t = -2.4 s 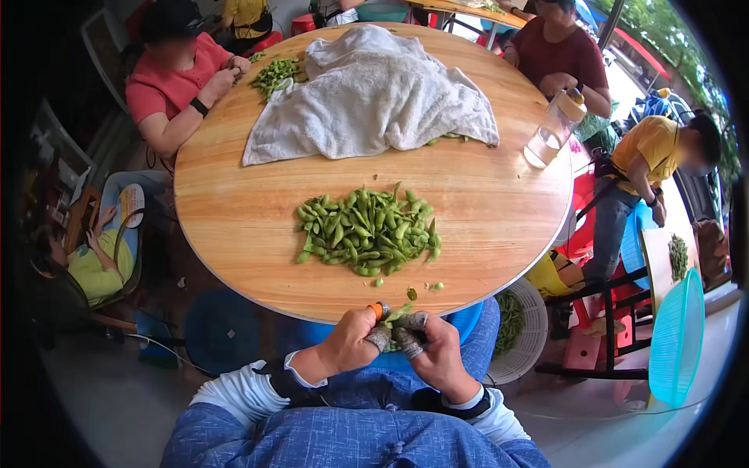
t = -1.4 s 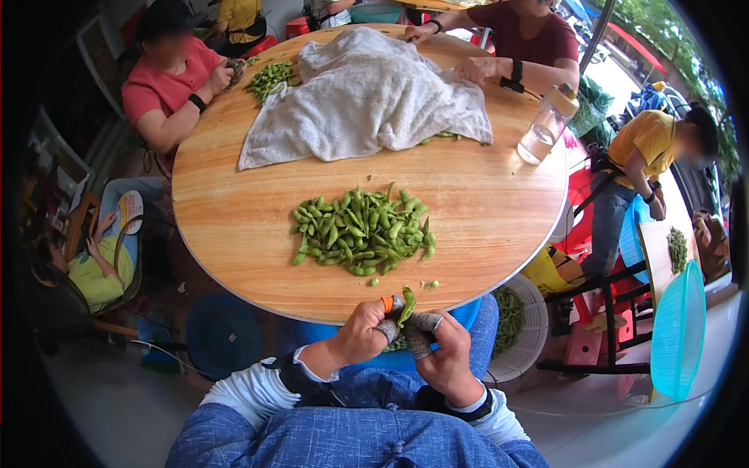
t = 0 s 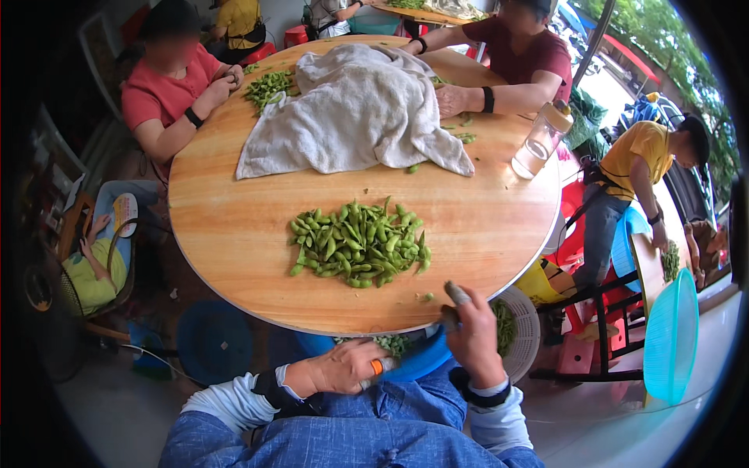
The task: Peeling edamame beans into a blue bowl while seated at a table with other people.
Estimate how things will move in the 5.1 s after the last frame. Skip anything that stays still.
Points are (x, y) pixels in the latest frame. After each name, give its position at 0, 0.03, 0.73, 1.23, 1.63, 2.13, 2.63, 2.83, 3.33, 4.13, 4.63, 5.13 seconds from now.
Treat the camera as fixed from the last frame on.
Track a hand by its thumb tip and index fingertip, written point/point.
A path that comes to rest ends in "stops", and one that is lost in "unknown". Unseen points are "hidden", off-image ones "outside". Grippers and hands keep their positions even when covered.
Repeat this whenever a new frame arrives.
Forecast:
green edamame pod: hidden hidden hidden (390, 312) (384, 324) (395, 321) (398, 324) (399, 321) (401, 324) (392, 333) (442, 334) hidden
left hand: (377, 368)/(384, 361) (378, 373)/(388, 366) (357, 291)/(356, 287) (382, 315)/(386, 303) (381, 304)/(387, 322) (376, 334)/(376, 324) (379, 337)/(372, 332) (382, 334)/(374, 329) (382, 336)/(373, 332) (384, 336)/(382, 340) (365, 323)/(373, 311) (335, 264)/(332, 259)
right hand: (454, 309)/(453, 290) (446, 308)/(443, 289) (417, 343)/(413, 326) (387, 328)/(379, 311) (409, 318)/(398, 298) (410, 331)/(398, 324) (406, 328)/(396, 323) (410, 326)/(401, 326) (407, 326)/(401, 329) (396, 344)/(392, 334) (454, 337)/(454, 327) (462, 325)/(463, 310)

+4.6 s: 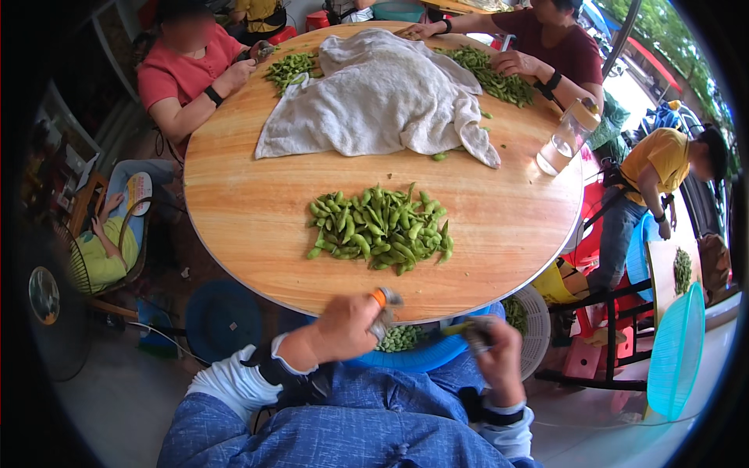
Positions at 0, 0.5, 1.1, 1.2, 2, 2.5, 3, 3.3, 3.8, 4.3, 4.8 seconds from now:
green edamame pod: hidden hidden (390, 272) (391, 278) (402, 297) (397, 302) (400, 316) (394, 323) hidden hidden hidden
green edamame pod: hidden hidden hidden hidden (386, 278) (386, 278) (386, 278) (386, 278) (386, 284) (407, 310) (410, 321)
left hand: (378, 314)/(387, 302) (351, 252)/(348, 247) (382, 279)/(378, 260) (384, 290)/(380, 275) (375, 311)/(375, 303) (387, 314)/(389, 308) (399, 325)/(394, 323) (390, 323)/(393, 331) (375, 282)/(372, 273) (396, 318)/(395, 322) (395, 333)/(398, 332)
right hand: (467, 333)/(469, 322) (477, 321)/(479, 305) (407, 278)/(400, 262) (408, 283)/(401, 266) (415, 299)/(405, 300) (413, 304)/(403, 300) (407, 328)/(402, 318) (403, 338)/(401, 329) (525, 331)/(528, 320) (423, 322)/(412, 315) (427, 329)/(413, 329)

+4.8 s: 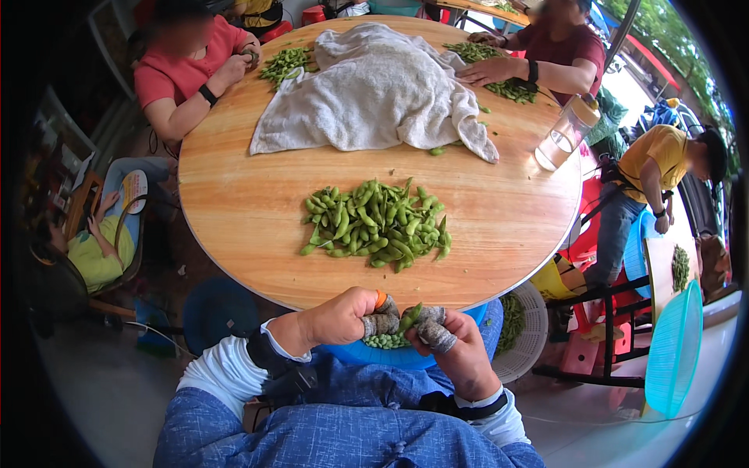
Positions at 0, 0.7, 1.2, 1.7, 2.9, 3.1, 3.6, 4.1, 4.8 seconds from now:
green edamame pod: hidden hidden hidden hidden hidden hidden (368, 266) (394, 290) (402, 294)
left hand: (394, 329)/(397, 329) (395, 332)/(396, 331) (381, 327)/(391, 315) (396, 322)/(396, 322) (377, 253)/(368, 242) (372, 253)/(366, 251) (372, 274)/(362, 259) (388, 291)/(395, 284) (395, 313)/(395, 318)
right hand: (427, 325)/(412, 325) (421, 328)/(410, 325) (415, 319)/(407, 312) (413, 330)/(410, 321) (523, 328)/(527, 315) (467, 322)/(470, 305) (415, 324)/(416, 304) (388, 320)/(390, 286) (427, 314)/(431, 288)

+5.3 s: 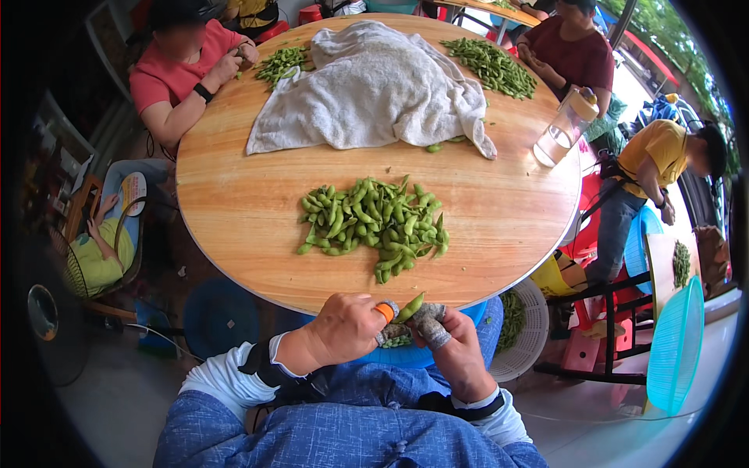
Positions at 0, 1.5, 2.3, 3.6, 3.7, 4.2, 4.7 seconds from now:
left hand: (375, 328)/(384, 314) (404, 315)/(402, 316) (392, 320)/(405, 312) (393, 302)/(391, 303) (395, 303)/(392, 305) (398, 311)/(397, 311) (393, 322)/(402, 296)
right hand: (422, 321)/(409, 320) (412, 327)/(413, 318) (437, 324)/(437, 318) (417, 305)/(406, 306) (417, 307)/(406, 308) (420, 309)/(407, 313) (421, 308)/(414, 305)

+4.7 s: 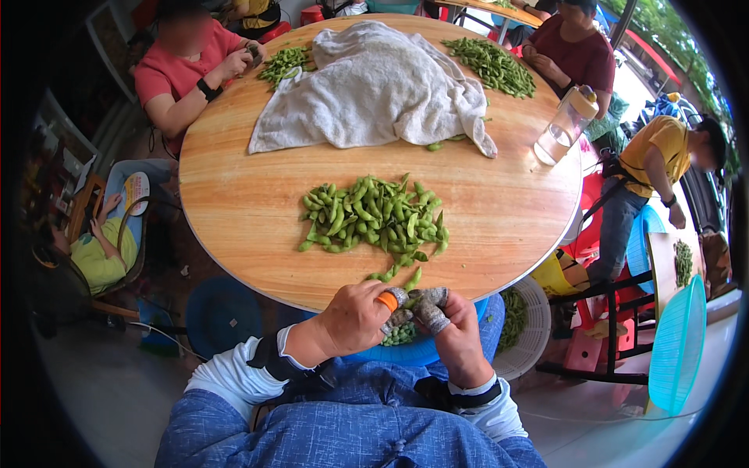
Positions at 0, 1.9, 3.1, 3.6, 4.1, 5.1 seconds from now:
left hand: (392, 319)/(402, 293) (402, 319)/(411, 299) (388, 315)/(399, 308) (390, 316)/(384, 311) (406, 323)/(419, 307) (316, 349)/(307, 334)
right hand: (420, 305)/(413, 302) (437, 308)/(427, 306) (417, 324)/(408, 310) (419, 322)/(409, 312) (422, 328)/(415, 318) (543, 324)/(542, 320)

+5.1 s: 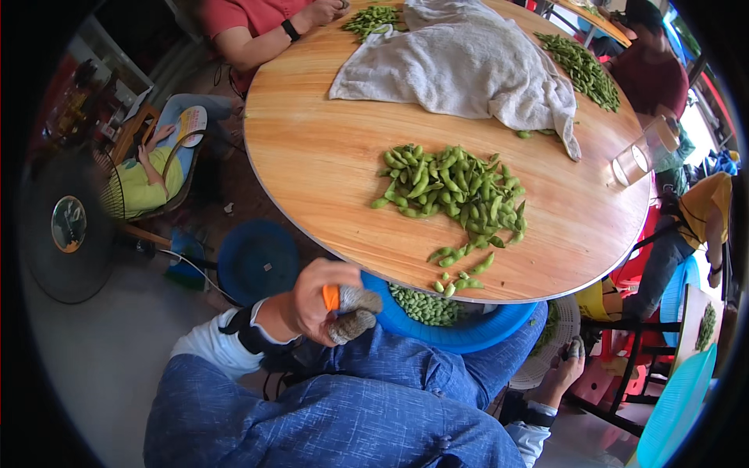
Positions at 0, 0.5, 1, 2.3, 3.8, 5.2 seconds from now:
green edamame pod: hidden hidden hidden hidden (488, 298) (465, 295)
left hand: (371, 317)/(365, 299) (337, 293)/(339, 282) (453, 321)/(458, 301) (467, 253)/(469, 249) (479, 305)/(474, 302) (449, 288)/(448, 300)
right hand: (579, 342)/(578, 337) (561, 336)/(561, 330) (536, 319)/(538, 305) (572, 317)/(571, 306) (494, 307)/(486, 300) (471, 307)/(468, 294)

